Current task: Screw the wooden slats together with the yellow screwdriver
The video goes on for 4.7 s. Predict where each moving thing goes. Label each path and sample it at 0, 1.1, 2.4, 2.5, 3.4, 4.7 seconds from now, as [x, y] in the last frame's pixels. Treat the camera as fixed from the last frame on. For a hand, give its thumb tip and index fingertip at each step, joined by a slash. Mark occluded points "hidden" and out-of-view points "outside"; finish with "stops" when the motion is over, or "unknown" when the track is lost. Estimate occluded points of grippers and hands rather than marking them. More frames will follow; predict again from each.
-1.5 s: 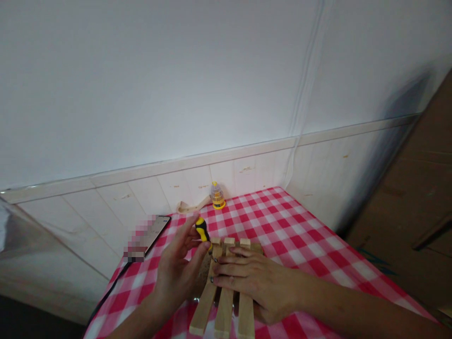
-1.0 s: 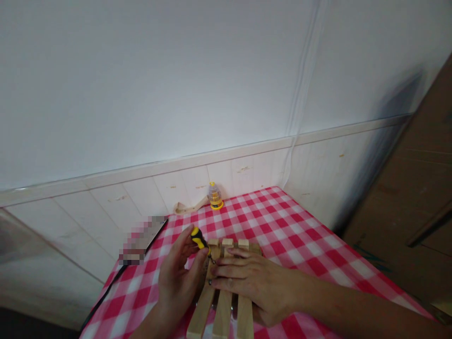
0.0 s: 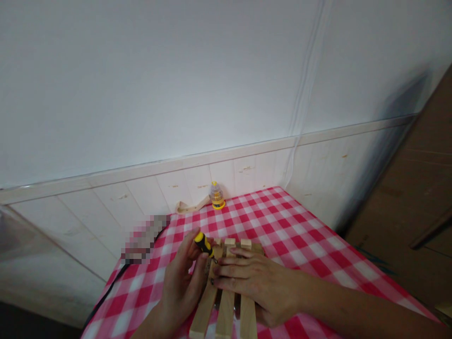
yellow and black screwdriver: [205, 246] [201, 254] [200, 256] [199, 255] [201, 245] [193, 244]
left hand: [203, 253]/[197, 229] [202, 259]/[191, 238] [198, 261]/[192, 240] [199, 259]/[190, 237] [204, 253]/[189, 235] [196, 251]/[182, 229]

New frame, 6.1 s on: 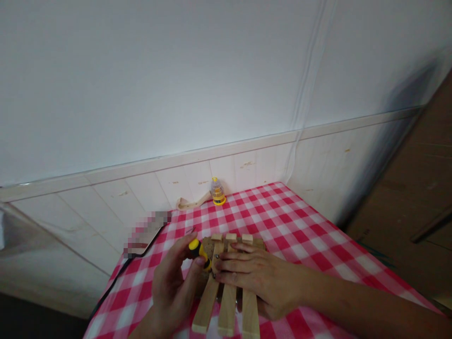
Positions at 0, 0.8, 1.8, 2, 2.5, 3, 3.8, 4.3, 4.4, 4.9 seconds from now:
yellow and black screwdriver: [200, 253] [199, 242] [205, 242] [204, 242] [206, 244] [206, 245] [196, 248] [198, 251] stops
left hand: [197, 256]/[192, 237] [203, 246]/[189, 227] [205, 249]/[195, 230] [205, 248]/[196, 230] [205, 250]/[199, 231] [203, 251]/[199, 231] [197, 251]/[189, 228] [200, 253]/[192, 230] [201, 253]/[193, 231] [202, 253]/[194, 234]

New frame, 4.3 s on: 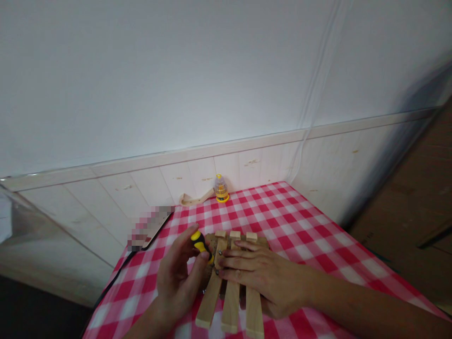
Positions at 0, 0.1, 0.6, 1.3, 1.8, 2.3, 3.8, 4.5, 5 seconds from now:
yellow and black screwdriver: [202, 247] [202, 247] [204, 249] [206, 250] [200, 241] [206, 238] [211, 239] [211, 240] [201, 245]
left hand: [204, 249]/[197, 226] [205, 249]/[197, 227] [205, 250]/[199, 230] [203, 252]/[200, 235] [199, 245]/[190, 226] [204, 242]/[196, 224] [206, 245]/[200, 227] [206, 245]/[200, 227] [201, 248]/[193, 226]

